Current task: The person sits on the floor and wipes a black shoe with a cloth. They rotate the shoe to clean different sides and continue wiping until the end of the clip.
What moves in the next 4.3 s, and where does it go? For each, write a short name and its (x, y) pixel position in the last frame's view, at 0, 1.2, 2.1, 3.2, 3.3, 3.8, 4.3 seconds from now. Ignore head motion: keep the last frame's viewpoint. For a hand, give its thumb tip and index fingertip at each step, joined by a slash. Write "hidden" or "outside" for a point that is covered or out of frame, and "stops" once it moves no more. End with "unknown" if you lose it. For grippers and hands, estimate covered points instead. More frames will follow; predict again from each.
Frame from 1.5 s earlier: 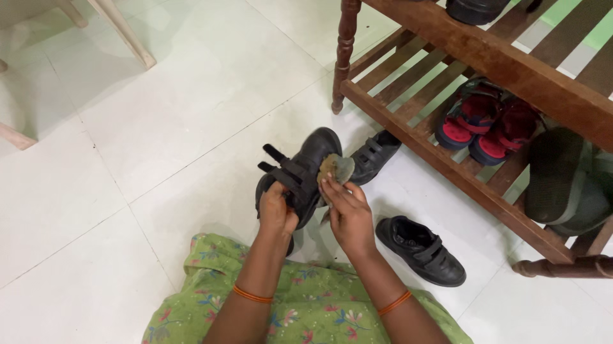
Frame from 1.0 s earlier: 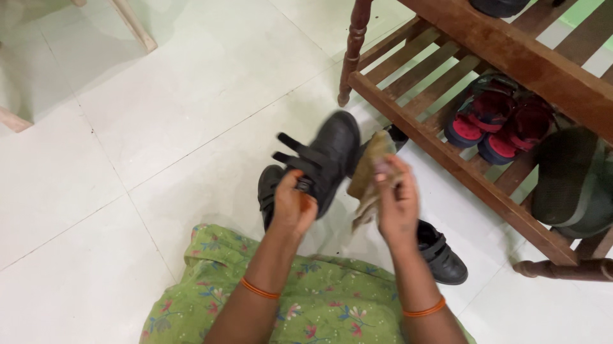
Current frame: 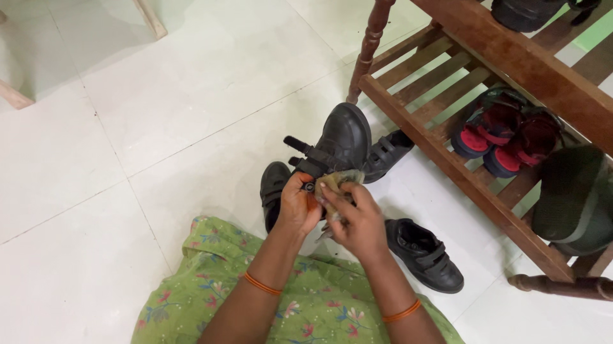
black velcro shoe: (335, 153) (341, 164) (323, 162) (333, 160) (329, 158) (355, 170) (353, 162)
beige cleaning cloth: (337, 185) (351, 204) (369, 207) (366, 182) (365, 184) (406, 166) (388, 184)
left hand: (307, 175)/(317, 171) (321, 188)/(319, 192) (302, 181)/(303, 183) (322, 172)/(324, 162) (318, 169)/(319, 159) (354, 190)/(354, 186) (351, 190)/(350, 186)
right hand: (331, 215)/(324, 187) (352, 198)/(350, 186) (362, 194)/(363, 181) (356, 197)/(357, 173) (363, 191)/(366, 170) (396, 180)/(401, 169) (384, 189)/(390, 173)

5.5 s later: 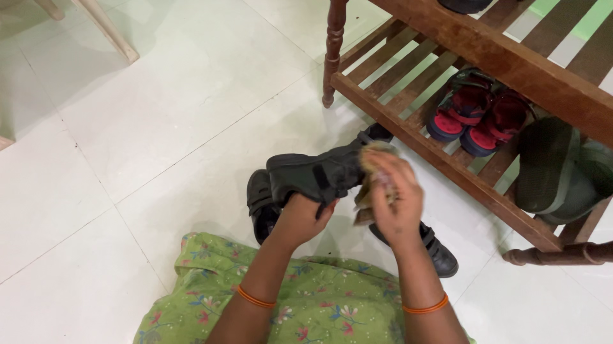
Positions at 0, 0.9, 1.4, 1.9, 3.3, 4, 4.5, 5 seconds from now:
black velcro shoe: (318, 177) (333, 192) (296, 164) (337, 184) (294, 175) (287, 164) (341, 178) (339, 197)
beige cleaning cloth: (374, 177) (369, 198) (333, 180) (366, 183) (315, 175) (311, 166) (357, 144) (356, 158)
left hand: (333, 204)/(334, 197) (345, 215)/(341, 212) (294, 173)/(292, 164) (317, 177)/(331, 181) (277, 164)/(305, 165) (262, 167)/(280, 159) (293, 167)/(313, 165) (302, 199)/(304, 188)
right hand: (376, 184)/(368, 162) (370, 187)/(362, 171) (335, 204)/(322, 182) (371, 161)/(372, 140) (299, 206)/(301, 174) (304, 206)/(296, 182) (406, 159)/(378, 141) (407, 166)/(370, 167)

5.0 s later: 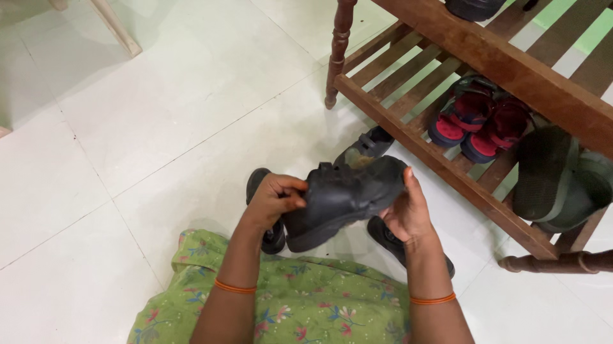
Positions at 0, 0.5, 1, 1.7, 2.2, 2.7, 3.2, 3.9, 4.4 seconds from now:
black velcro shoe: (343, 199) (370, 201) (380, 203) (371, 206) (355, 196) (340, 193) (305, 162) (333, 187) (305, 164)
beige cleaning cloth: (361, 161) (385, 151) (388, 153) (381, 155) (418, 162) (375, 171) (330, 174) (369, 156) (320, 190)
left hand: (306, 200)/(308, 188) (330, 211)/(339, 197) (337, 216)/(351, 208) (333, 192)/(344, 193) (329, 195)/(340, 194) (346, 206)/(342, 208) (297, 180)/(305, 178) (343, 199)/(337, 203) (288, 169)/(294, 164)
right hand: (413, 170)/(374, 169) (399, 200)/(408, 159) (410, 207)/(418, 158) (409, 210)/(414, 159) (436, 169)/(430, 154) (386, 169)/(373, 151) (337, 199)/(326, 178) (374, 181)/(365, 153) (328, 212)/(315, 185)

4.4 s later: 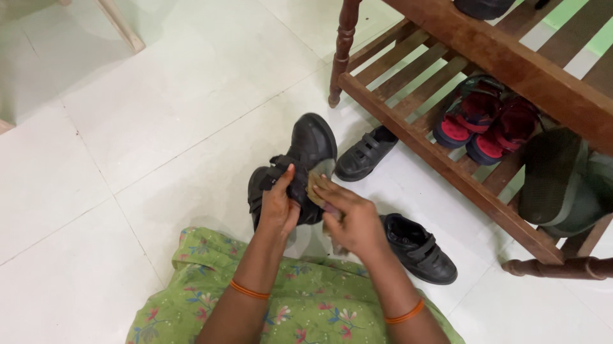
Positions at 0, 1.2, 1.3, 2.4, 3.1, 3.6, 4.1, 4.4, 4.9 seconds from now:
black velcro shoe: (306, 162) (301, 148) (316, 150) (328, 194) (331, 189) (334, 196) (340, 202) (335, 202) (341, 188)
beige cleaning cloth: (322, 189) (322, 176) (335, 172) (364, 171) (370, 212) (379, 208) (385, 227) (369, 212) (390, 205)
left hand: (290, 168)/(296, 162) (267, 158)/(289, 148) (286, 163)/(309, 155) (344, 213)/(339, 212) (336, 221)/(334, 216) (340, 207)/(332, 204) (348, 225)/(345, 215) (344, 197)/(341, 202) (342, 206)/(340, 208)
right hand: (329, 212)/(317, 184) (327, 196)/(326, 170) (334, 192)/(338, 166) (349, 183)/(344, 167) (380, 181)/(372, 173) (396, 179)/(383, 176) (361, 198)/(365, 191) (362, 203)/(357, 190) (387, 184)/(387, 174)

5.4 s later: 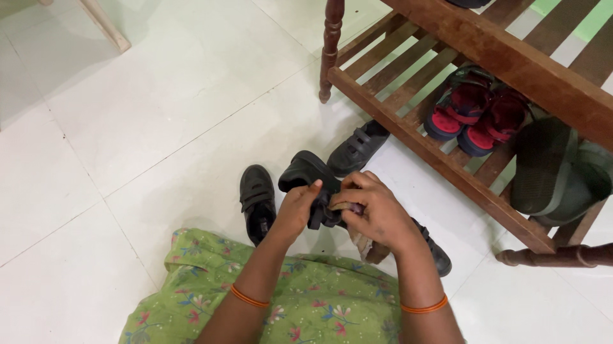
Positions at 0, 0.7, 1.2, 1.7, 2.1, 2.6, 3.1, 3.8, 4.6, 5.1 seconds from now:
black velcro shoe: (321, 189) (324, 190) (347, 241) (309, 200) (313, 191) (327, 179) (345, 174) (348, 177) (332, 189) (303, 172)
beige cleaning cloth: (362, 229) (359, 221) (358, 200) (323, 176) (349, 167) (354, 229) (363, 226) (370, 228) (393, 184) (318, 168)
left hand: (319, 180)/(310, 204) (330, 195)/(316, 207) (346, 222)/(329, 227) (290, 174)/(292, 191) (280, 176)/(292, 180) (290, 169)/(301, 172) (314, 177)/(322, 185) (306, 175)/(314, 176) (319, 185)/(328, 187) (276, 171)/(287, 174)
right hand: (345, 215)/(335, 204) (359, 214)/(342, 199) (354, 174)/(344, 165) (336, 201)/(317, 184) (348, 188)/(337, 174) (342, 182)/(344, 176) (363, 172)/(363, 167) (370, 169)/(371, 169) (423, 161)/(424, 156) (325, 201)/(315, 178)

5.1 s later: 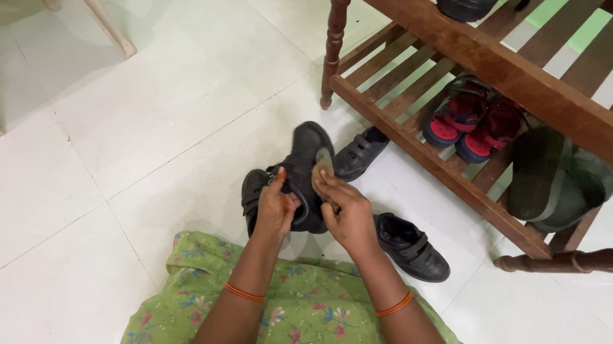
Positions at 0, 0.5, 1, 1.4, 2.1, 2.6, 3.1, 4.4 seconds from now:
beige cleaning cloth: (323, 170) (321, 153) (327, 188) (350, 179) (382, 178) (362, 191) (358, 196) (349, 220)
black velcro shoe: (254, 199) (254, 199) (254, 199) (254, 199) (254, 199) (254, 199) (254, 199) (328, 193)
left hand: (281, 172)/(291, 176) (284, 164)/(298, 167) (296, 161)/(305, 177) (325, 180)/(320, 200) (335, 204)/(318, 201) (304, 195)/(309, 189) (252, 190)/(241, 202) (328, 190)/(311, 187)
right hand: (329, 202)/(320, 179) (309, 198)/(312, 158) (308, 214)/(318, 171) (327, 201)/(340, 159) (391, 172)/(388, 159) (367, 178)/(362, 171) (363, 184)/(358, 177) (344, 181)/(352, 172)

